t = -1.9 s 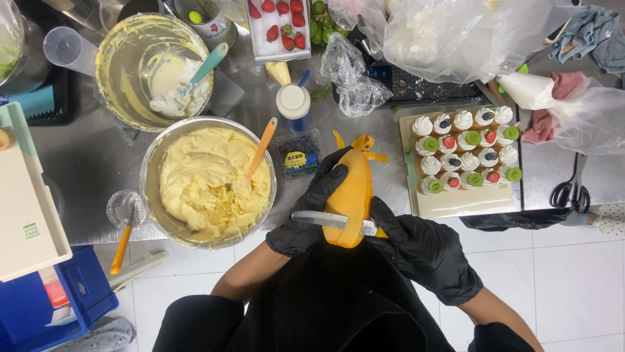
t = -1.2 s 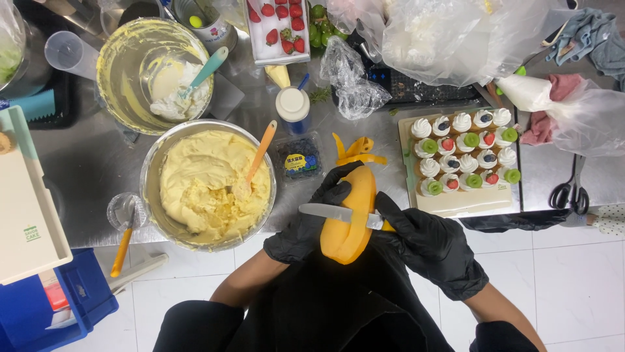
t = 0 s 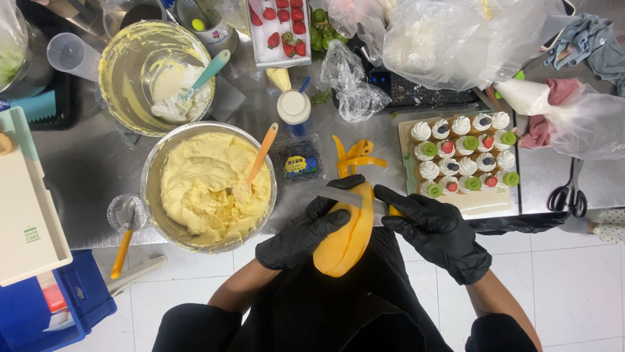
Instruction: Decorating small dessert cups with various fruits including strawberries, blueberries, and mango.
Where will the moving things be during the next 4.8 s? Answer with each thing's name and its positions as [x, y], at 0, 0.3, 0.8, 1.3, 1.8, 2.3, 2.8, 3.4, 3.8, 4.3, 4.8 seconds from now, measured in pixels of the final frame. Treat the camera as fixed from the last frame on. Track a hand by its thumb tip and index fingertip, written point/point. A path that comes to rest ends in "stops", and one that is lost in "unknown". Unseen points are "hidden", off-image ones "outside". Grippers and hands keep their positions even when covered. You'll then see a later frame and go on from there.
large peeled mango: [345, 230] [343, 233] [345, 237] [332, 228] [320, 202] [303, 177] [334, 164] [339, 174] [340, 180] [350, 187] [359, 203]
yellow-handled knife: [377, 206] [379, 206] [377, 201] [368, 189] [356, 186] [357, 215] [370, 226] [367, 225] [370, 220] [369, 215] [373, 217]
long strip of mango peel: [360, 237] [360, 236] [366, 233] [350, 238] [356, 166] [368, 145] stops
left hand: [343, 216]/[354, 182] [346, 228]/[355, 186] [357, 251]/[369, 195] [337, 214]/[360, 194] [312, 180]/[336, 178] [281, 155]/[304, 141] [308, 139]/[337, 132] [311, 149]/[339, 137] [313, 153]/[340, 136] [324, 157]/[356, 145] [334, 168]/[370, 163]
right hand: [387, 227]/[382, 191] [391, 225]/[383, 195] [394, 217]/[385, 198] [375, 203]/[368, 172] [363, 175]/[360, 192] [367, 220]/[361, 194] [384, 245]/[382, 206] [386, 244]/[378, 206] [392, 238]/[381, 203] [404, 235]/[386, 196] [398, 233]/[393, 201]

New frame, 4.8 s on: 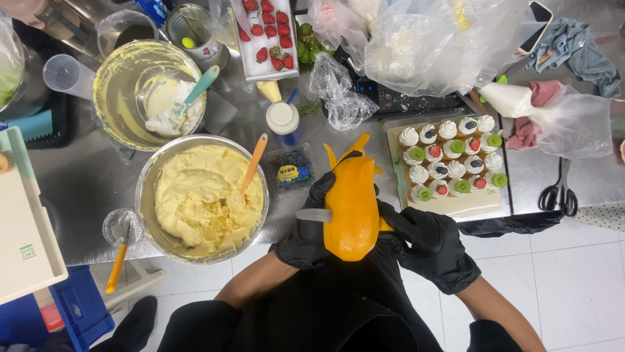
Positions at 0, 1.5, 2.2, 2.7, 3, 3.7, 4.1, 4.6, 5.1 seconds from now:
large peeled mango: [352, 208] [347, 218] [343, 167] [346, 166] [347, 167] [347, 166] [347, 165] [345, 165] [337, 154]
yellow-handled knife: [366, 222] [394, 188] [367, 211] [369, 208] [362, 204] [361, 202] [361, 200] [358, 202] [363, 217]
left hand: [326, 174]/[361, 169] [327, 210]/[371, 194] [332, 175]/[342, 126] [335, 170]/[344, 127] [336, 171]/[350, 132] [336, 172]/[351, 135] [335, 173]/[350, 136] [332, 174]/[350, 136] [323, 153]/[348, 132]
right hand: [392, 237]/[384, 205] [407, 205]/[411, 172] [374, 245]/[377, 214] [373, 241]/[377, 216] [366, 244]/[375, 213] [362, 230]/[366, 219] [362, 228]/[368, 216] [358, 231]/[364, 219] [369, 252]/[375, 229]

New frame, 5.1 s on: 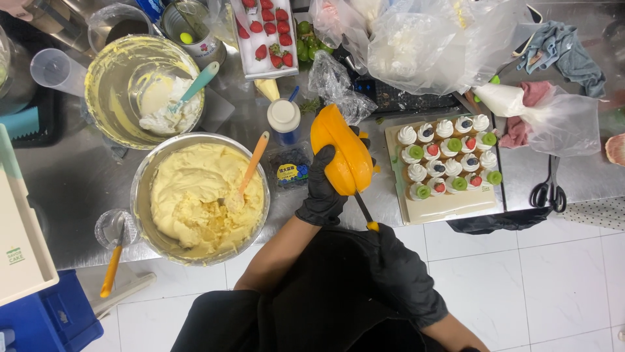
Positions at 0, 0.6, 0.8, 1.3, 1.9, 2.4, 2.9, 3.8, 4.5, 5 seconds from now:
large peeled mango: [342, 151] [356, 165] [355, 164] [360, 170] [355, 164] [356, 161] [350, 161] [352, 158] [354, 163] [354, 154]
yellow-handled knife: [366, 213] [378, 194] [378, 192] [380, 195] [386, 192] [350, 191] [382, 211] [370, 199] [372, 203] [342, 173]
left hand: [329, 150]/[352, 128] [346, 171]/[345, 126] [350, 172]/[344, 123] [356, 180]/[356, 133] [348, 162]/[355, 133] [348, 163]/[349, 133] [329, 153]/[351, 134] [333, 154]/[351, 130] [329, 155]/[351, 131] [324, 150]/[352, 134]
right hand: [372, 248]/[378, 225] [386, 227]/[388, 193] [388, 229]/[389, 196] [388, 230]/[390, 195] [386, 217]/[391, 187] [353, 205]/[369, 169] [390, 240]/[387, 203] [374, 227]/[375, 199] [372, 228]/[376, 197] [344, 195]/[366, 157]

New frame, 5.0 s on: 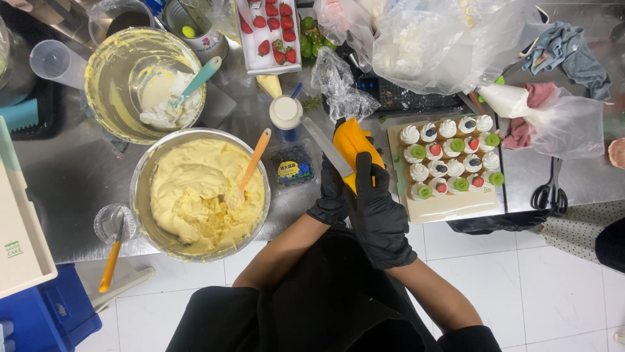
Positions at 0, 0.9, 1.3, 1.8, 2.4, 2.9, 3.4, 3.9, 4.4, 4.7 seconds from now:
large peeled mango: [357, 152] [353, 146] [350, 153] [348, 127] [353, 128] [356, 123] [366, 121] stops
yellow-handled knife: [345, 170] [332, 154] [387, 163] [410, 198] [408, 201] [410, 196] [432, 184] [443, 188] [460, 188] [468, 194]
long mango slice: [370, 154] [366, 150] [384, 180] [404, 219] [402, 221] [401, 215] [392, 193] [430, 198] [452, 205] [450, 208]
left hand: [326, 147]/[355, 131] [333, 145]/[358, 133] [330, 137]/[349, 132] [333, 117]/[344, 112] [341, 115]/[343, 107] [347, 125]/[331, 110] [392, 177]/[405, 175] [444, 182]/[450, 181] [461, 189]/[462, 190] [452, 192]/[458, 187]
right hand: [347, 193]/[370, 155] [343, 172]/[358, 138] [379, 185]/[383, 168] [402, 221]/[402, 210] [402, 223]/[401, 210] [401, 218]/[401, 206] [424, 203]/[428, 185] [461, 210]/[454, 182] [477, 202]/[468, 178] [489, 206]/[473, 181]

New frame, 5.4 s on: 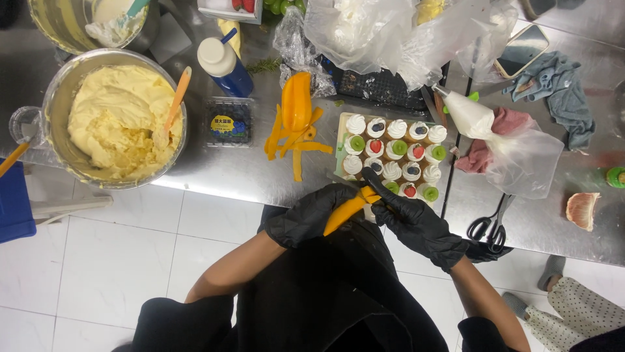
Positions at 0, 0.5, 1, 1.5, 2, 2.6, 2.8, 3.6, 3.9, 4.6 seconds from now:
yellow-handled knife: [371, 203] [368, 211] [359, 207] [354, 205] [337, 197] [343, 198] [342, 199] [362, 204] [361, 204] [371, 209]
long mango slice: [344, 212] [332, 216] [331, 213] [322, 202] [300, 198] [305, 197] [302, 199] [334, 203] [340, 212] [341, 207]
small mango piece: [370, 196] [359, 202] [354, 197] [355, 166] stops
left hand: [348, 194]/[358, 198] [338, 195]/[352, 199] [343, 189]/[353, 203] [332, 198]/[339, 187] [306, 196]/[313, 176] [314, 198]/[322, 177] [312, 197]/[319, 178] [335, 188]/[349, 189] [342, 194]/[355, 198] [321, 157]/[366, 170]
right hand: [380, 215]/[373, 186] [362, 220]/[360, 185] [353, 207]/[353, 191] [353, 171]/[354, 161] [354, 170]/[352, 154] [355, 172]/[346, 155] [360, 168]/[355, 151] [375, 218]/[368, 192] [366, 216]/[364, 186] [383, 220]/[372, 214]

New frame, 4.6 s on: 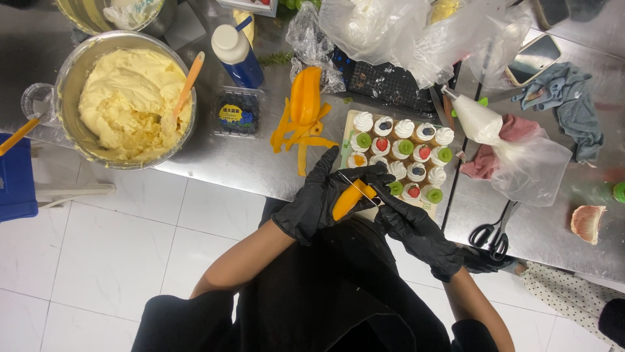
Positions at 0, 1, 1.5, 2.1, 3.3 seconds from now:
yellow-handled knife: [376, 204] [384, 191] [381, 208] [393, 226] [387, 205]
long mango slice: [348, 199] [345, 200] [346, 216] [362, 217] [341, 202]
small mango piece: [368, 192] [374, 183] [369, 207] [407, 174] [401, 170]
left hand: [331, 148]/[374, 165] [347, 161]/[366, 175] [357, 184]/[367, 198] [379, 187]/[385, 203] [345, 163]/[369, 171]
right hand: [388, 216]/[377, 211] [387, 210]/[387, 185] [370, 223]/[366, 197] [399, 183]/[402, 169] [384, 218]/[388, 182]

